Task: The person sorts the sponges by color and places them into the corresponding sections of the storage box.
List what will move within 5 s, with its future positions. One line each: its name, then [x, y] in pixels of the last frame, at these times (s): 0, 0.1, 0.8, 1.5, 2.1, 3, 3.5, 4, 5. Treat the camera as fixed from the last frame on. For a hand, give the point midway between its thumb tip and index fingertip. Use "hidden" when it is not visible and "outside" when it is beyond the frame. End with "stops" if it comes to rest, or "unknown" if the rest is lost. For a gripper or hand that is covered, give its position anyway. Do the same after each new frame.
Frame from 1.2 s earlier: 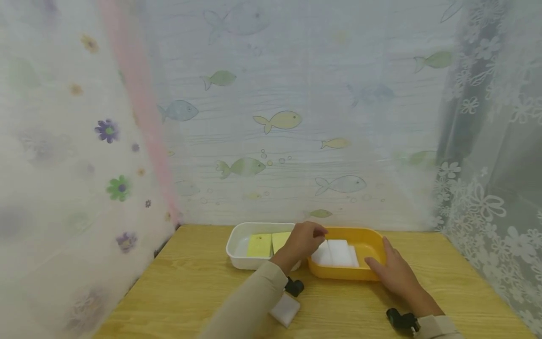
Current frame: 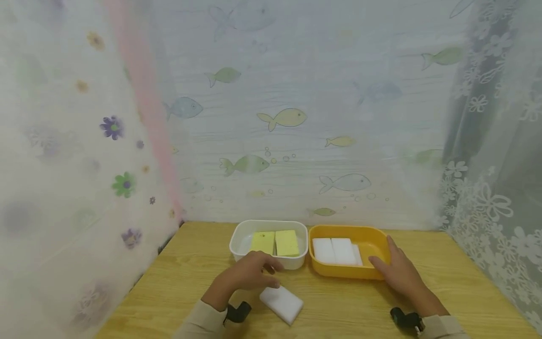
white rectangular sponge: [282, 302] [282, 302] [282, 302] [283, 302] [288, 297] [293, 276] [294, 271] [299, 270] [330, 249]
left hand: [280, 277] [278, 279] [268, 292] [268, 293] [273, 288] [279, 277] [279, 274] [283, 273] [315, 254]

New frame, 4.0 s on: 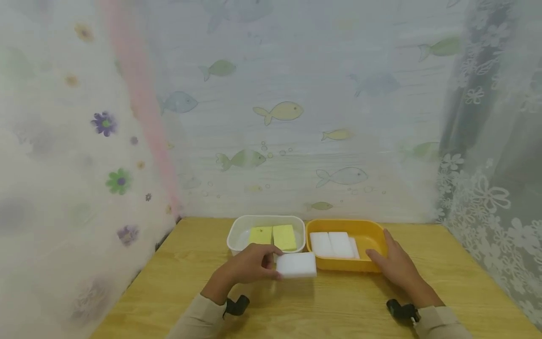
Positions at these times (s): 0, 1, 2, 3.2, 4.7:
white rectangular sponge: [296, 265] [328, 243] [366, 222] [367, 244] [369, 244]
left hand: [281, 268] [312, 249] [358, 233] [359, 244] [363, 253]

